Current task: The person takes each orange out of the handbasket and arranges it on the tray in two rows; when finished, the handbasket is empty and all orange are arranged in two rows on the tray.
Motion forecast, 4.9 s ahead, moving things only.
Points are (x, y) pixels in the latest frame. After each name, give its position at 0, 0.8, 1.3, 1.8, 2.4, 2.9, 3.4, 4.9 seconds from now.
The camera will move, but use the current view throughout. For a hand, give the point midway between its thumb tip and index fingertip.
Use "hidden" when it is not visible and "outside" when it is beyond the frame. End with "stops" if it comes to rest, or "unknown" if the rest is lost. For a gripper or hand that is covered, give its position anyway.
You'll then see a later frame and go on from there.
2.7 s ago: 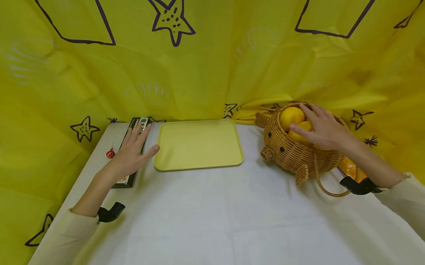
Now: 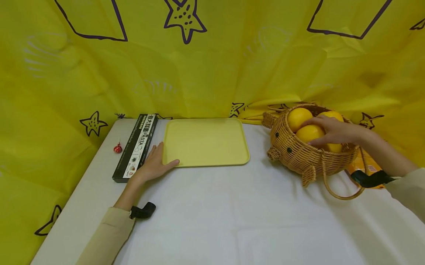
orange: (310, 135) (313, 132) (313, 114) (292, 107) (242, 113) (207, 110) (194, 115) (173, 122)
right hand: (307, 135) (311, 130) (317, 107) (295, 100) (243, 103) (204, 99) (191, 105) (173, 116)

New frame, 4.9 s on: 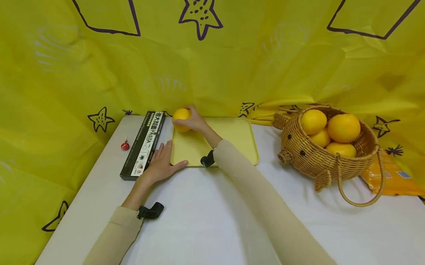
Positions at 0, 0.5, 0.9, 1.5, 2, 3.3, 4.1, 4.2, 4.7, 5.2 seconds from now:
right hand: (182, 114) (181, 115) (181, 114) (181, 114) (182, 114) (184, 115) (187, 115) (191, 114) (233, 135) (306, 118)

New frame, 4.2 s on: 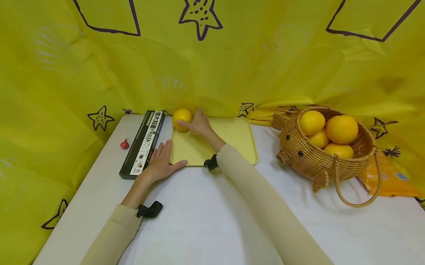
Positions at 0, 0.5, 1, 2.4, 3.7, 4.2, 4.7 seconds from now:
right hand: (191, 114) (232, 135) (305, 119) (319, 110) (316, 118) stops

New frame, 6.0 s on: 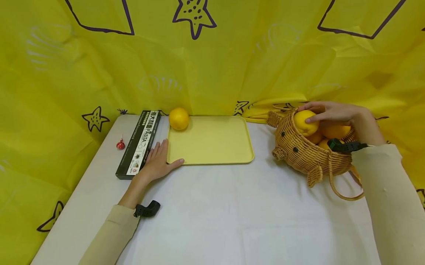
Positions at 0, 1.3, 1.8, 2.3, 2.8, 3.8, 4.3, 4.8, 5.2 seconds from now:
orange: (306, 122) (315, 94) (282, 95) (263, 104) (250, 106) (221, 122) (206, 117) (200, 117) (198, 116)
right hand: (306, 116) (317, 87) (288, 82) (271, 91) (258, 91) (219, 111) (206, 110) (199, 109) (197, 109)

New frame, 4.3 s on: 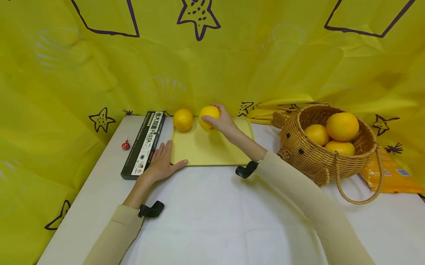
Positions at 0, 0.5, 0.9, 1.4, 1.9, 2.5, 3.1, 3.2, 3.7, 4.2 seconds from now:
orange: (210, 118) (204, 118) (202, 117) stops
right hand: (210, 111) (203, 110) (201, 110) (200, 110) (202, 111) stops

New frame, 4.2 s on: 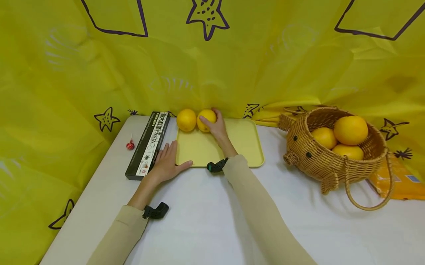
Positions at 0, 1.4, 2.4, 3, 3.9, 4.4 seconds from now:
right hand: (210, 112) (272, 143) (337, 91) (354, 94) (346, 107) (343, 109)

